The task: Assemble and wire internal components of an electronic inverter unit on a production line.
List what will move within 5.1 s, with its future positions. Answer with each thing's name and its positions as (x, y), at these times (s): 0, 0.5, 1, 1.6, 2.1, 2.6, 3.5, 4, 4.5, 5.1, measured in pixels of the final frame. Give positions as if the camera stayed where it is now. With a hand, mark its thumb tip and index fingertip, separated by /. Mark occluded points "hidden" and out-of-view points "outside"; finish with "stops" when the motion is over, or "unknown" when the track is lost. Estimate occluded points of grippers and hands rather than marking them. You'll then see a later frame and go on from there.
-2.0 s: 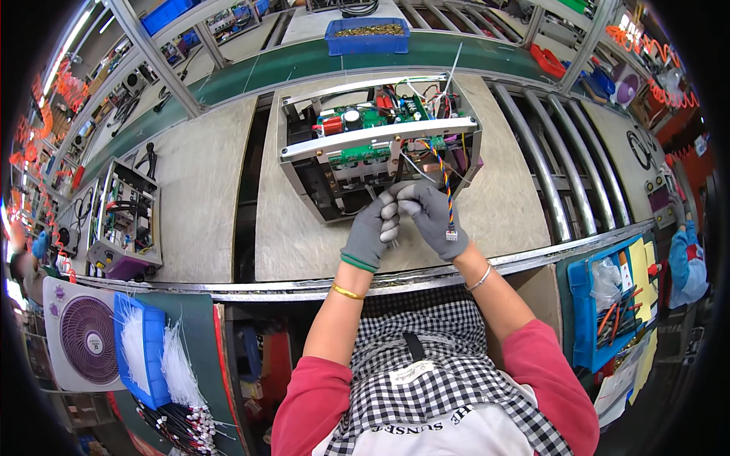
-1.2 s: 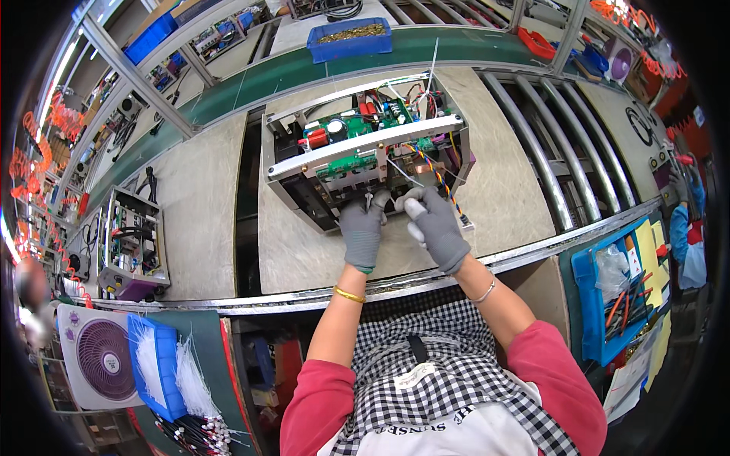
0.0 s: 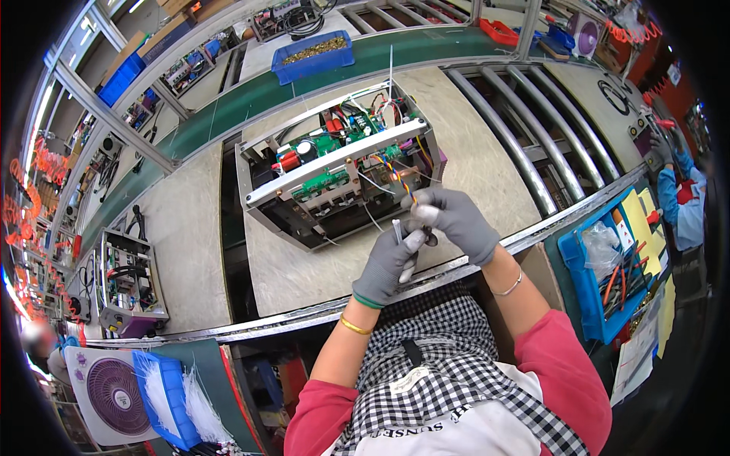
small bunch of white zip ties: (400, 237) (364, 229) (355, 120) (372, 132) (376, 126) (378, 123) (378, 124) (376, 121) (374, 110) (377, 114)
white zip tie: hidden hidden hidden hidden hidden hidden hidden (385, 111) (418, 75) (387, 98)
multicolored wire harness with white connector: (405, 188) (399, 166) (394, 158) (387, 149) (397, 159) (400, 154) hidden hidden hidden hidden
left hand: (423, 229)/(434, 229) (389, 227)/(392, 214) (362, 137)/(363, 114) (384, 155)/(382, 116) (383, 160)/(389, 116) (387, 155)/(400, 108) (385, 151)/(396, 104) (395, 142)/(387, 116) (380, 121)/(376, 105) (394, 125)/(388, 123)
right hand: (419, 212)/(411, 213) (400, 170)/(411, 157) (398, 165)/(399, 152) (399, 152)/(400, 141) (413, 169)/(417, 166) (415, 159)/(422, 163) (404, 160)/(407, 156) (394, 116)/(397, 106) (456, 49)/(449, 51) (404, 106)/(405, 107)

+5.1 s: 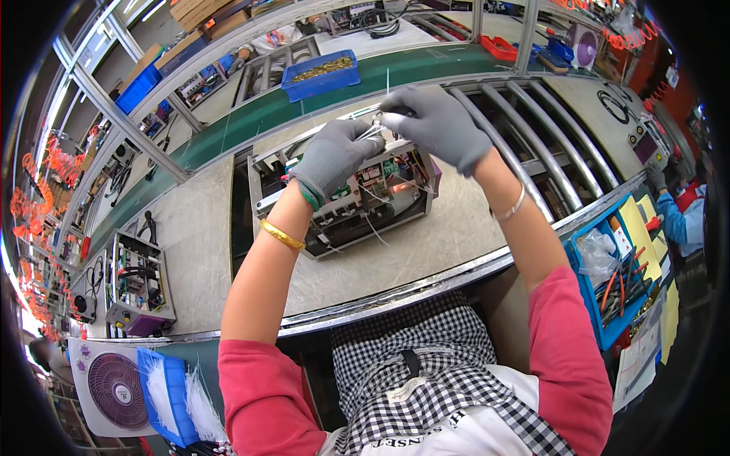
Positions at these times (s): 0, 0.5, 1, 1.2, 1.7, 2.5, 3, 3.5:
small bunch of white zip ties: (370, 132) (367, 130) (360, 138) (361, 138) (371, 150) (367, 140) (370, 147) (401, 209)
white zip tie: (380, 117) hidden hidden hidden hidden (380, 160) (377, 167) (374, 174)
left hand: (385, 143)/(380, 141) (381, 144)/(377, 145) (372, 150)/(367, 146) (373, 147)/(368, 146) (368, 154)/(370, 143) (366, 145)/(368, 139) (379, 152)/(373, 142) (407, 208)/(408, 197)
right hand: (392, 124)/(394, 126) (385, 183)/(383, 189) (384, 146)/(383, 136) (385, 154)/(382, 133) (383, 149)/(377, 134) (391, 180)/(391, 174) (438, 181)/(445, 176) (422, 196)/(428, 189)

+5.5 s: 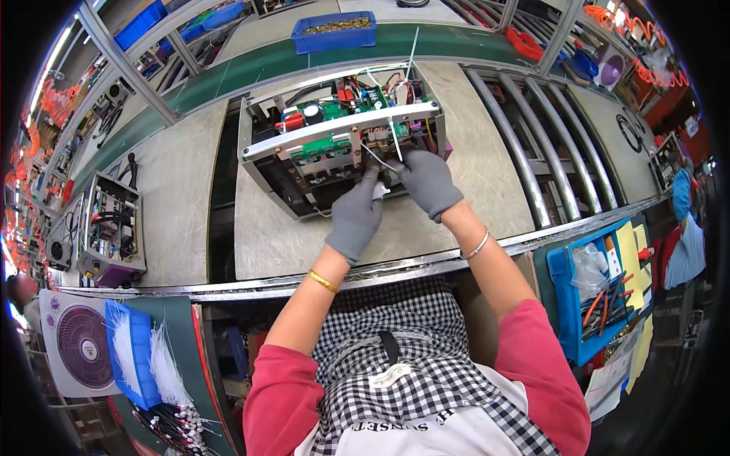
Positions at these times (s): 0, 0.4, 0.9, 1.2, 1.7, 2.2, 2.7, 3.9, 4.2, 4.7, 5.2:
beige pallet board: hidden hidden hidden hidden hidden hidden hidden outside outside outside (542, 112)
small bunch of white zip ties: (380, 192) (383, 194) (366, 195) (234, 168) (234, 116) (241, 118) (258, 117) (525, 144) (406, 119) hidden hidden
left hand: (376, 196)/(377, 164) (374, 202)/(380, 170) (361, 197)/(363, 163) (244, 163)/(238, 135) (233, 116)/(238, 97) (241, 119)/(248, 100) (259, 111)/(269, 98) (523, 156)/(529, 129) (399, 127)/(401, 106) (102, 256)/(95, 253) (295, 153)/(298, 140)
right hand: (394, 163)/(397, 158) (395, 167)/(403, 168) (378, 161)/(383, 159) (371, 162)/(379, 159) (373, 170)/(387, 169) (388, 153)/(387, 159) (391, 170)/(406, 170) (516, 217)/(521, 208) (457, 238)/(455, 232) (434, 179)/(433, 175) (646, 169)/(648, 179)

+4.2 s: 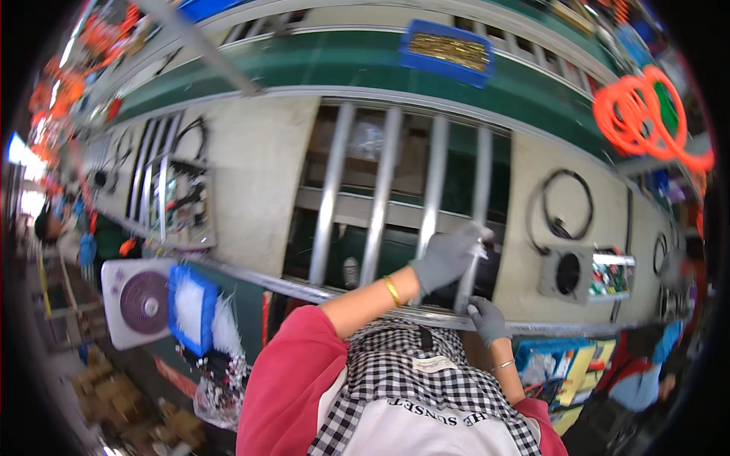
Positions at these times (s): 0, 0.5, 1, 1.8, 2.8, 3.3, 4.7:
open inverter chassis with green circuit board: (587, 275) (587, 275) (587, 275) (587, 275) (448, 259) (414, 252) (406, 259)
beige pallet board: (565, 234) (565, 234) (589, 237) (577, 237) (456, 223) stops
small bunch of white zip ties: (480, 247) hidden hidden (526, 291) (435, 237) (352, 191) (382, 284)
left hand: (473, 251)/(483, 233) (173, 231)/(163, 224) (389, 228)/(393, 212) (530, 294)/(535, 272) (411, 189)/(416, 177) (360, 191)/(369, 167) (389, 286)/(384, 286)
right hand: (473, 309)/(475, 300) (479, 267)/(481, 259) (633, 323)/(632, 327) (634, 288)/(628, 293) (434, 332)/(424, 319) (469, 236)/(474, 225) (387, 287)/(394, 280)

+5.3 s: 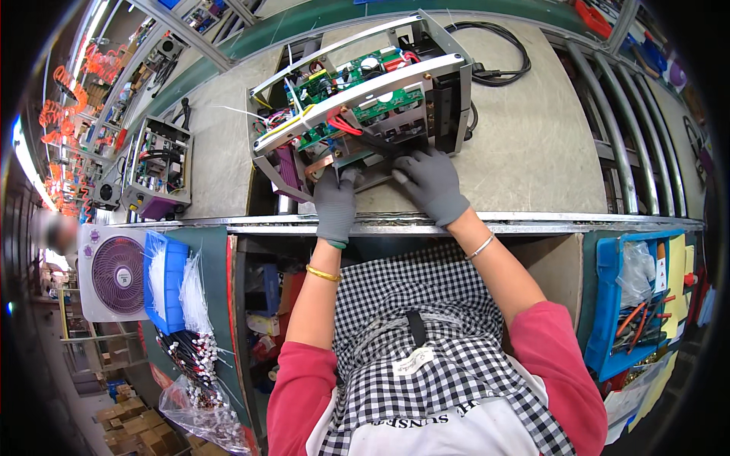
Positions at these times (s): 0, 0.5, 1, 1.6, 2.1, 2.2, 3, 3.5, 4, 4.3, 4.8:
white zip tie: hidden hidden hidden (367, 169) (388, 146) (404, 139) (381, 135) (367, 144) (380, 142) (381, 145) (386, 163)
red wires with black sleeve: (365, 137) (362, 140) (364, 135) (349, 142) (346, 144) (347, 145) (343, 149) (352, 143) (356, 136) stops
left hand: (352, 170)/(352, 169) (357, 173)/(348, 171) (359, 174)/(347, 167) (375, 157)/(362, 154) (376, 160)/(366, 150) (375, 162)/(369, 153) (371, 168)/(363, 157) (364, 172)/(364, 169) (389, 169)/(387, 168) (386, 161)/(382, 160) (385, 169)/(388, 172)
right hand: (400, 174)/(402, 167) (401, 177)/(402, 168) (406, 161)/(408, 142) (378, 173)/(380, 160) (420, 144)/(418, 130) (440, 132)/(438, 117) (404, 141)/(406, 133) (388, 149)/(388, 138) (392, 145)/(394, 133) (399, 146)/(401, 135) (403, 162)/(405, 151)

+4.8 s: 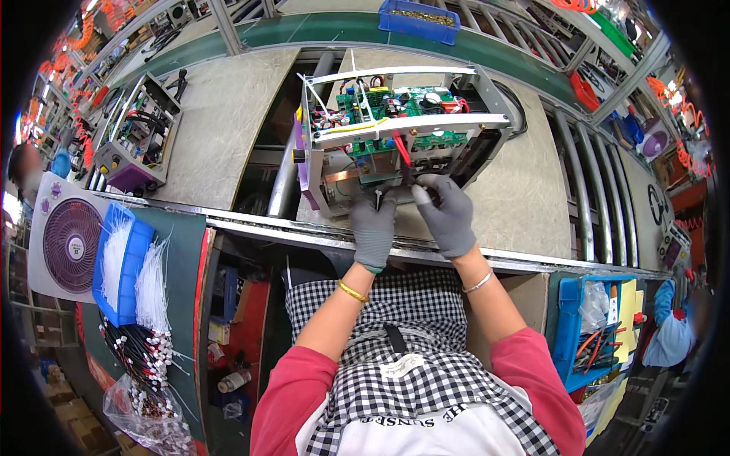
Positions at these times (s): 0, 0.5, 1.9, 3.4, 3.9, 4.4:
open inverter chassis with green circuit board: (401, 135) (401, 135) (401, 135) (389, 121) stops
small bunch of white zip ties: hidden (382, 214) (381, 179) hidden (366, 189) (342, 169)
white zip tie: (408, 188) (393, 197) (387, 188) (375, 186) stops
red wires with black sleeve: (404, 157) (392, 161) (389, 154) hidden (381, 144) (381, 144)
left hand: (392, 193)/(391, 197) (382, 183)/(383, 197) (398, 174)/(383, 166) (381, 154)/(378, 160) (379, 186)/(371, 169) (355, 166)/(361, 164)
right hand: (418, 190)/(421, 180) (414, 194)/(414, 182) (387, 203)/(388, 195) (385, 139)/(396, 106) (381, 185)/(389, 168) (413, 156)/(412, 140)

